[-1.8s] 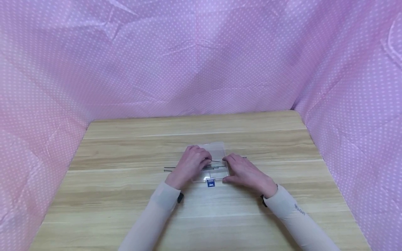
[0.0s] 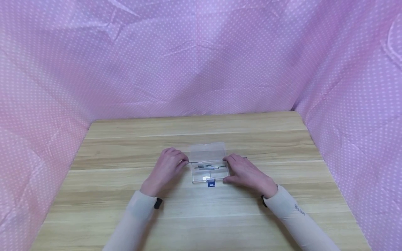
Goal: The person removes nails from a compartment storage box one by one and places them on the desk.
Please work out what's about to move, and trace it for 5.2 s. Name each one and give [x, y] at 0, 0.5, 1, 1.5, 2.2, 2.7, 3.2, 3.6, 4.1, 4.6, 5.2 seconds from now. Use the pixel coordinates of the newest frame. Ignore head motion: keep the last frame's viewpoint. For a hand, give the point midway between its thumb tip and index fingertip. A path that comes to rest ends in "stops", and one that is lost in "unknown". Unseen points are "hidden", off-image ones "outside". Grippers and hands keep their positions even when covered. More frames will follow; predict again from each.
dark metal nail: [190, 162] [184, 164] [179, 166] [174, 168] [170, 172] [169, 175] stops
left hand: [186, 164] [180, 165] [175, 169] [170, 171] [166, 175] [164, 176] [167, 174] [179, 169] [196, 168] [207, 168] [209, 169]

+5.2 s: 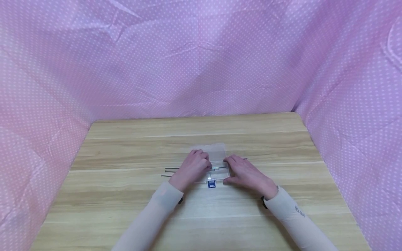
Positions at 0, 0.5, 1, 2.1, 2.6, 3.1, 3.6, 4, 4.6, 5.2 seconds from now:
left hand: [210, 170] [208, 170] [208, 169] [207, 169] [210, 169] [205, 169] [205, 170] [208, 170] [208, 168] [202, 165]

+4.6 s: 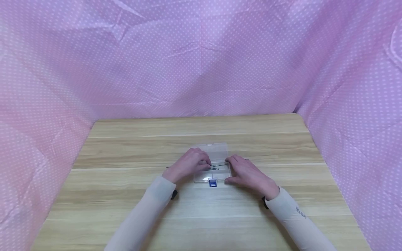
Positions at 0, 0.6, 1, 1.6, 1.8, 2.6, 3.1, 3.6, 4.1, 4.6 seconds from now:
dark metal nail: [207, 164] [200, 161] [195, 160] [187, 161] [181, 163] [169, 171] [168, 177] [168, 178] [169, 179] hidden
left hand: [209, 168] [203, 164] [198, 163] [189, 164] [184, 166] [170, 175] [170, 180] [171, 181] stops

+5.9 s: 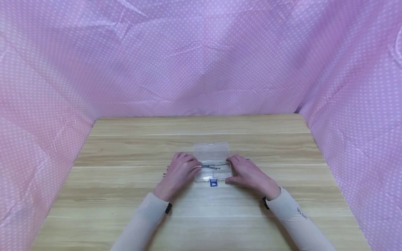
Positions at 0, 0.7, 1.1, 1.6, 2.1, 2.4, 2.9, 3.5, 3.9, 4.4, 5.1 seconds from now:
dark metal nail: hidden hidden hidden hidden [205, 165] [203, 163] [201, 161] [196, 159] [190, 160] [182, 162] [176, 167]
left hand: [199, 168] [204, 168] [206, 169] [206, 168] [206, 168] [205, 166] [203, 163] [198, 160] [192, 161] [184, 163] [176, 169]

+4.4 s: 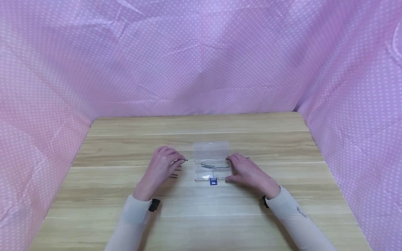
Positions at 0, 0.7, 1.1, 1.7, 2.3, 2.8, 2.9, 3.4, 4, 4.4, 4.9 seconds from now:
dark metal nail: [180, 160] [174, 166] [171, 171] [168, 177] [168, 181] [169, 180] [169, 180] [174, 180] hidden hidden hidden
left hand: [182, 162] [175, 168] [171, 173] [169, 180] [170, 183] [169, 182] [169, 182] [170, 180] [191, 171] [197, 169] [198, 172]

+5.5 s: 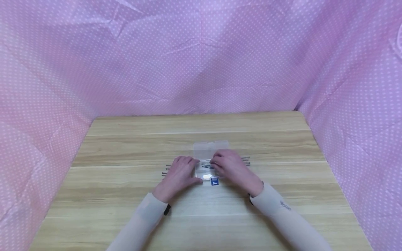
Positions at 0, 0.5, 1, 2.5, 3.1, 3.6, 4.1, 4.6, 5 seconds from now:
dark metal nail: hidden hidden hidden [216, 163] [224, 161] [235, 159] [243, 162] [248, 164] [246, 167]
right hand: [210, 166] [206, 168] [207, 168] [214, 165] [225, 163] [234, 162] [243, 164] [247, 167] [245, 168]

